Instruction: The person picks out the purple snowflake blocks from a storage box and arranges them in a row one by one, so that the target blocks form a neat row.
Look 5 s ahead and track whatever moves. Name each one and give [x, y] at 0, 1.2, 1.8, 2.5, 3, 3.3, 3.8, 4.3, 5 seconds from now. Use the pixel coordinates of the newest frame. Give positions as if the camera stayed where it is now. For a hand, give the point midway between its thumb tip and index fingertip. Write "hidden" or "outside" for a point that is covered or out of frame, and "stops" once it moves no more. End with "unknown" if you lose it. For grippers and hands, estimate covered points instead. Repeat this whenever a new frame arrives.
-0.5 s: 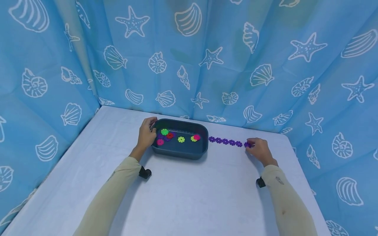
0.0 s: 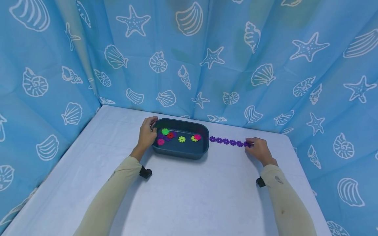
purple snowflake block: [175, 134] [175, 134] [175, 135] [176, 134] [176, 135] [178, 135] [207, 124] [247, 138] [254, 146]
right hand: [246, 143] [182, 133] [178, 137] [178, 135] [178, 136] [179, 132] [208, 122] [247, 134] [254, 143]

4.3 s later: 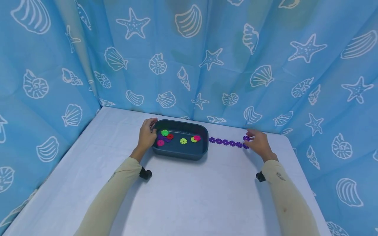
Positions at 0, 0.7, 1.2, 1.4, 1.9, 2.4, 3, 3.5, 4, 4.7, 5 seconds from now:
purple snowflake block: [246, 138] [253, 146] stops
purple snowflake block: [167, 140] [167, 140] [167, 140] [167, 140] [167, 140] [167, 140] [169, 140] [174, 140] [174, 141] [204, 128] [241, 130]
right hand: [247, 135] [254, 143] [243, 130] [224, 124] [178, 133] [171, 137] [170, 139] [174, 138] [174, 139] [204, 125] [240, 128]

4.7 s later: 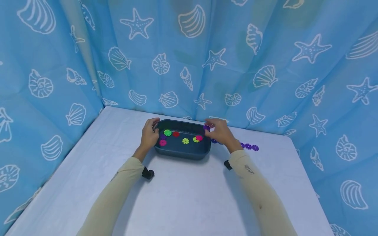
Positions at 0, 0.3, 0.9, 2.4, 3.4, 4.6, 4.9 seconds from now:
purple snowflake block: [207, 128] [244, 131] [264, 147] stops
right hand: [207, 125] [243, 128] [263, 145] [211, 125] [193, 137] [195, 138] [195, 135]

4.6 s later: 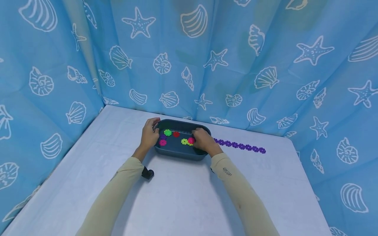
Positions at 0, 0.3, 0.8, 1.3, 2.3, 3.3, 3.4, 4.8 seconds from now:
purple snowflake block: hidden [195, 138] [203, 132] [239, 130] [271, 153] stops
purple snowflake block: [163, 138] [163, 138] [163, 138] [163, 138] [163, 138] [163, 138] [163, 138] [175, 141]
right hand: [196, 138] [195, 135] [203, 129] [238, 128] [270, 149] [243, 125] [230, 122] [178, 141]

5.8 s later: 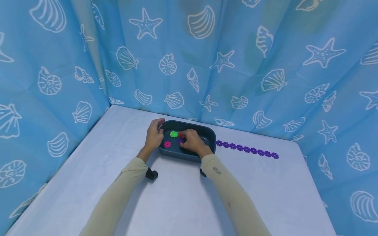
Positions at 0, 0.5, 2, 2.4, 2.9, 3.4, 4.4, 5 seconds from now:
purple snowflake block: [181, 140] [181, 141] [222, 130] [258, 139] [257, 144] [253, 140] [249, 139] [249, 138]
right hand: [183, 139] [183, 141] [221, 131] [255, 139] [255, 143] [252, 139] [250, 137] [252, 136]

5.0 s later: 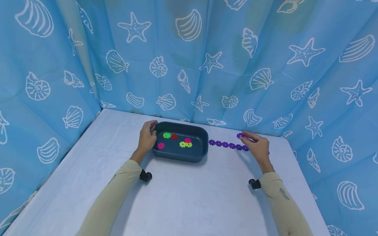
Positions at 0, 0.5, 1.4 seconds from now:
purple snowflake block: [240, 136] [265, 144] [272, 152]
right hand: [243, 134] [266, 141] [272, 149]

